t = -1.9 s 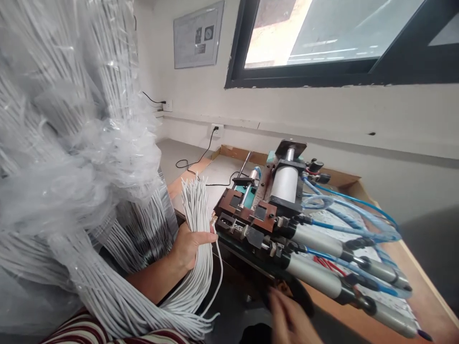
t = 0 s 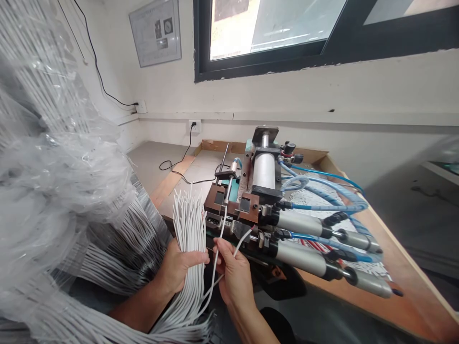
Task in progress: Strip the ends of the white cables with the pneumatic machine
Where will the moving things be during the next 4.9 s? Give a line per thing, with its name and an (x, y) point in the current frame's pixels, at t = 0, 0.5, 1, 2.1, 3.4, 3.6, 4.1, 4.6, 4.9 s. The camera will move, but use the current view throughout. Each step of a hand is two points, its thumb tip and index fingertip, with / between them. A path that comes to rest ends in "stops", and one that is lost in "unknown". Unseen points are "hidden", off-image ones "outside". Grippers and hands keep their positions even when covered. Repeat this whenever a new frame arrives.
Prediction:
large bundle of white cables: (192, 250) (193, 248) (191, 246) (191, 247) (191, 246) (191, 246) (192, 247) (189, 241) (190, 237)
small bunch of white cables: (234, 252) (230, 252) (237, 251) (238, 251) (236, 258) (238, 262) (232, 252) (236, 254) (239, 249)
left hand: (210, 257)/(206, 249) (210, 258)/(209, 247) (207, 251)/(203, 241) (208, 251)/(203, 243) (207, 253)/(205, 242) (206, 252)/(203, 243) (209, 254)/(207, 245) (204, 245)/(199, 237) (205, 241)/(202, 233)
right hand: (220, 239)/(216, 240) (213, 239)/(208, 242) (218, 236)/(217, 240) (219, 237)/(216, 241) (218, 247)/(213, 248) (219, 250)/(215, 251) (213, 245)/(207, 247) (218, 244)/(217, 242) (221, 237)/(221, 238)

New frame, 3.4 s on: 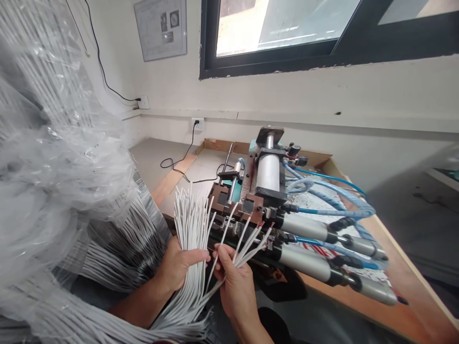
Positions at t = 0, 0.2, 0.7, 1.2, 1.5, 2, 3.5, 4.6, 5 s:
small bunch of white cables: (240, 260) (240, 264) (235, 254) (239, 256) (242, 251) (239, 247) (242, 251) (239, 253) (243, 263)
left hand: (210, 254)/(208, 243) (209, 253)/(206, 243) (212, 256)/(210, 246) (207, 246)/(202, 237) (208, 242)/(205, 233) (212, 248)/(209, 238) (211, 250)/(207, 240) (212, 258)/(208, 250) (210, 254)/(207, 247)
right hand: (221, 248)/(215, 249) (222, 251)/(217, 252) (216, 246)/(209, 247) (221, 246)/(219, 243) (224, 239)/(224, 239) (219, 234)/(215, 235) (222, 238)/(219, 243) (220, 246)/(214, 249) (223, 248)/(219, 251)

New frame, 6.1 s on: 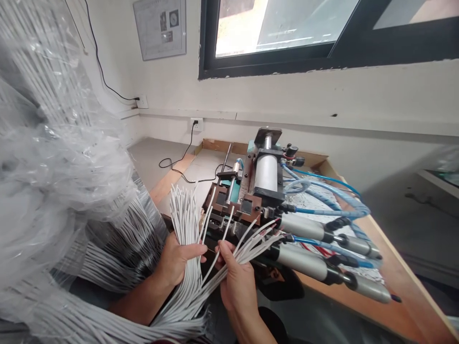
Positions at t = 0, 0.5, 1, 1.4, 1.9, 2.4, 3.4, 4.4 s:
large bundle of white cables: (189, 243) (191, 242) (190, 239) (190, 233) (197, 246) (192, 250) (194, 253) (189, 244)
small bunch of white cables: (242, 256) (241, 246) (241, 262) (246, 250) (242, 252) (242, 259) (240, 259) (239, 299)
left hand: (207, 248)/(203, 239) (210, 247)/(205, 241) (208, 243)/(203, 238) (208, 236)/(204, 231) (215, 253)/(212, 242) (207, 255)/(202, 251) (213, 264)/(216, 254) (206, 245)/(199, 251)
right hand: (221, 242)/(220, 245) (218, 237)/(215, 240) (218, 248)/(216, 246) (222, 237)/(222, 238) (222, 241)/(217, 238) (216, 251)/(214, 252) (214, 251)/(209, 252) (217, 298)/(211, 293)

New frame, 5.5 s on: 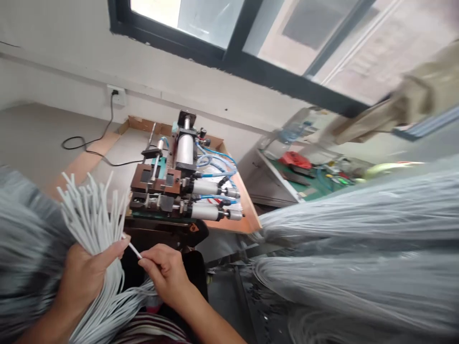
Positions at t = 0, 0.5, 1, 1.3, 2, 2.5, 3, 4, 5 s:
large bundle of white cables: (103, 248) (104, 228) (109, 225) (110, 225) (102, 233) (103, 249) (97, 235) (108, 226) (136, 295)
single white cable: (136, 251) (156, 212) (151, 206) (151, 207) (145, 221) (131, 267) (153, 222) (149, 216) (160, 300)
left hand: (132, 236)/(127, 240) (127, 222)/(124, 225) (130, 220)/(127, 222) (131, 221)/(127, 222) (125, 224)/(127, 222) (128, 243)/(125, 242) (122, 226)/(119, 229) (134, 221)/(129, 223) (157, 306)/(148, 307)
right hand: (142, 261)/(129, 260) (152, 219)/(150, 218) (150, 211)/(148, 215) (151, 209)/(149, 214) (142, 227)/(141, 230) (136, 284)/(132, 286) (151, 230)/(146, 233) (149, 222)/(144, 232) (164, 289)/(164, 310)

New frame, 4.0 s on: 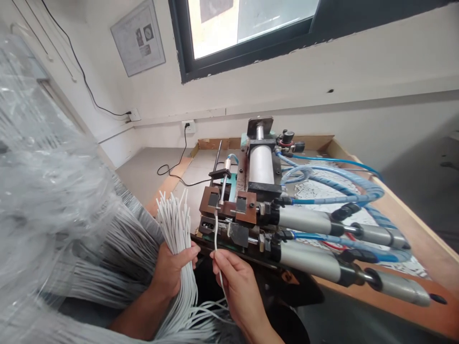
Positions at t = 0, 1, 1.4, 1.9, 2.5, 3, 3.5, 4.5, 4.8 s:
large bundle of white cables: (179, 247) (203, 340) (202, 326) (170, 295) (164, 254) (173, 247) (179, 261) (176, 295) (172, 275)
single white cable: (216, 245) outside outside (196, 336) (216, 252) (216, 235) (204, 287) hidden hidden
left hand: (200, 248)/(197, 247) outside outside (191, 304)/(187, 298) (184, 255)/(180, 253) (191, 249)/(187, 247) (195, 263)/(192, 262) (189, 312)/(189, 286) (185, 286)/(184, 277)
right hand: (216, 253)/(211, 262) outside outside outside (215, 251)/(211, 247) (214, 239)/(211, 241) (211, 312)/(205, 311) (192, 266)/(189, 273) (208, 258)/(204, 252)

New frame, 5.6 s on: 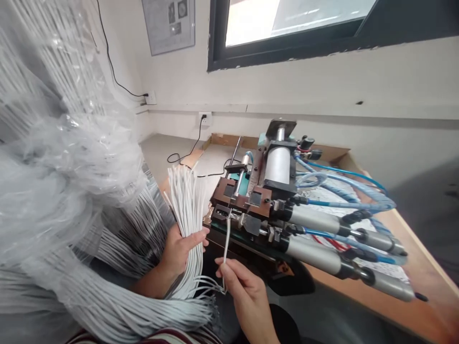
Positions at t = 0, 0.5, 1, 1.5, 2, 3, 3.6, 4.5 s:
large bundle of white cables: (190, 229) (195, 229) (195, 233) (197, 234) (199, 235) (200, 237) (198, 237) (196, 232)
few white cables: (226, 250) (231, 225) (227, 239) (249, 242) (236, 240) (246, 245) (251, 248) (245, 262)
left hand: (206, 233)/(206, 230) (208, 232)/(205, 227) (211, 239)/(206, 234) (212, 239)/(208, 234) (215, 242)/(210, 238) (215, 246)/(211, 237) (214, 244)/(206, 237) (212, 234)/(206, 230)
right hand: (222, 264)/(215, 263) (231, 228)/(223, 229) (224, 226)/(215, 228) (229, 230)/(223, 233) (218, 233)/(213, 237) (222, 234)/(218, 240) (229, 235)/(223, 241) (219, 249)/(216, 252)

